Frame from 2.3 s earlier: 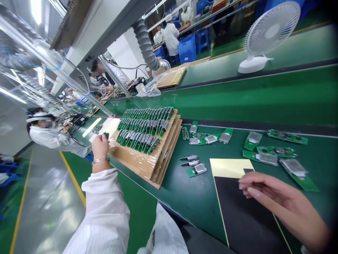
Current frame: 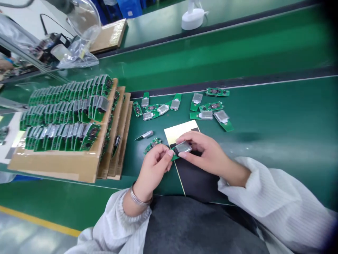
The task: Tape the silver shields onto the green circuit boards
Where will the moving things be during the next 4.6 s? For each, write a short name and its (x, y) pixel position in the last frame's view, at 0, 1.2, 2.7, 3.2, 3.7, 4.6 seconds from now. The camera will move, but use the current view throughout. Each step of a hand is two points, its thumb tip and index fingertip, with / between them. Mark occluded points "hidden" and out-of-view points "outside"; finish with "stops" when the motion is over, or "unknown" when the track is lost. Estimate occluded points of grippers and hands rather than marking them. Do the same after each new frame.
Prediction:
green circuit board with silver shield: (181, 150) (193, 135) (191, 141) (189, 144) (165, 152) (153, 140)
green circuit board with silver shield: (153, 145) (168, 141) (150, 142) (150, 139) stops
left hand: (171, 149)/(168, 160) (168, 139)/(173, 138) (151, 143)/(146, 130) (150, 143)/(145, 129) (168, 154)/(168, 150) (160, 143)/(155, 125)
right hand: (180, 152)/(177, 141) (195, 131)/(194, 123) (193, 137)/(191, 127) (192, 143)/(189, 130) (183, 154)/(182, 137) (208, 119)/(204, 114)

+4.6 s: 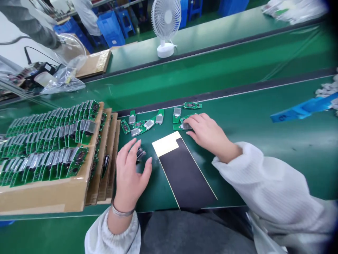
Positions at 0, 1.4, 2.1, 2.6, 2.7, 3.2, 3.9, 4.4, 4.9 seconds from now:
black tape sheet with yellow backing: (182, 171) (176, 157) (175, 159) (175, 160) (175, 160) (176, 161) (180, 173) stops
small black tape strip: hidden (185, 131) hidden hidden hidden hidden (185, 141) stops
left hand: (148, 158)/(142, 141) (171, 136)/(171, 130) (171, 140)/(171, 132) (172, 140)/(171, 133) (171, 140)/(171, 133) (172, 139)/(171, 133) (186, 161)/(188, 154) (181, 156)/(183, 150) (177, 143)/(177, 141)
right hand: (189, 129)/(185, 125) (185, 132)/(184, 130) (183, 135)/(187, 137) (184, 136)/(186, 138) (184, 136)/(187, 139) (188, 134)/(189, 138) (187, 140)/(187, 144) (185, 138)/(188, 141) (187, 135)/(187, 137)

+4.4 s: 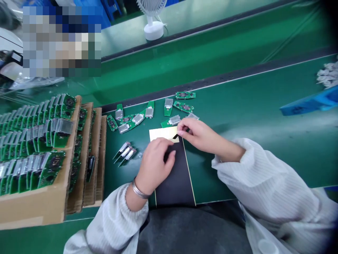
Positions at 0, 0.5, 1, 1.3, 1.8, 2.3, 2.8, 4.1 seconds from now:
green circuit board with silver shield: (172, 121) (172, 121) (176, 118) (156, 128) (152, 136) (158, 132) (162, 133) (171, 137)
small black tape strip: (176, 136) (174, 134) (191, 100) (176, 123) (170, 128) (168, 138) (166, 137) hidden
left hand: (174, 151)/(175, 145) (168, 138)/(168, 136) (176, 121)/(177, 110) (168, 126)/(159, 122) (166, 133)/(157, 127) (158, 128)/(156, 118) (160, 139)/(160, 120) (175, 140)/(171, 124)
right hand: (177, 132)/(180, 135) (178, 129)/(179, 131) (190, 111)/(191, 103) (180, 124)/(178, 122) (173, 128)/(177, 128) (168, 138)/(173, 138) (169, 137)/(171, 137) (180, 132)/(173, 134)

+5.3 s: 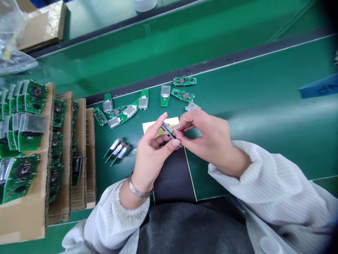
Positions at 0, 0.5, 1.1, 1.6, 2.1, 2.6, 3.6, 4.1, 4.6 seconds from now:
green circuit board with silver shield: (170, 132) (156, 130) (149, 130) (162, 128) (164, 129) (163, 129) (168, 131) (175, 136) (169, 131)
small black tape strip: hidden (169, 128) (166, 130) (170, 127) (165, 133) (165, 133) hidden hidden (181, 125)
left hand: (181, 141)/(167, 114) (164, 130)/(153, 111) (163, 130)/(149, 112) (161, 127)/(156, 112) (163, 133)/(159, 112) (167, 133)/(160, 112) (171, 134)/(166, 116) (180, 140)/(174, 121) (165, 129)/(167, 117)
right hand: (179, 128)/(179, 129) (172, 130)/(175, 127) (172, 127)/(174, 129) (171, 126)/(179, 128) (170, 132)/(172, 135) (170, 131)/(173, 135) (176, 126)/(176, 129) (179, 127)/(182, 126) (179, 127)/(185, 126)

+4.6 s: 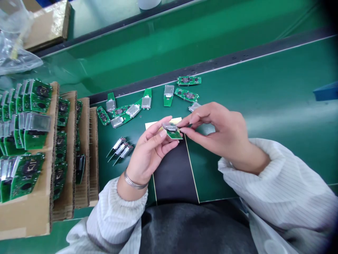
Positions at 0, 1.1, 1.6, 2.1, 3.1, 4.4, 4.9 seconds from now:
small black tape strip: (185, 126) (192, 120) (186, 126) (180, 132) (177, 136) (169, 136) (168, 133)
left hand: (168, 130)/(170, 117) (169, 132)/(172, 122) (170, 133)/(171, 121) (174, 135)/(173, 121) (172, 134)/(172, 121) (165, 135)/(162, 113) (172, 134)/(163, 112)
right hand: (183, 128)/(190, 127) (183, 129)/(197, 121) (182, 128)/(189, 132) (189, 126)/(187, 132) (187, 128)/(185, 137) (174, 136)/(178, 138) (174, 133)/(176, 135)

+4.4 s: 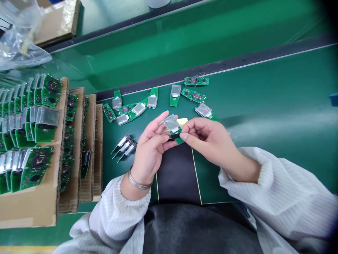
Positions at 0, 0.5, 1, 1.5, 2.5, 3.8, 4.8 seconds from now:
small black tape strip: (175, 135) (175, 132) (175, 132) (175, 132) (176, 135) (176, 135) (185, 125)
left hand: (172, 135)/(169, 112) (178, 134)/(170, 111) (179, 133)/(170, 112) (179, 132)/(171, 113) (175, 134)/(171, 114) (181, 136)/(174, 115) (174, 135)/(173, 117)
right hand: (180, 136)/(184, 138) (181, 133)/(182, 135) (181, 133)/(182, 135) (181, 132)/(183, 135) (182, 132)/(183, 136) (182, 134)/(184, 138) (189, 123)/(195, 127)

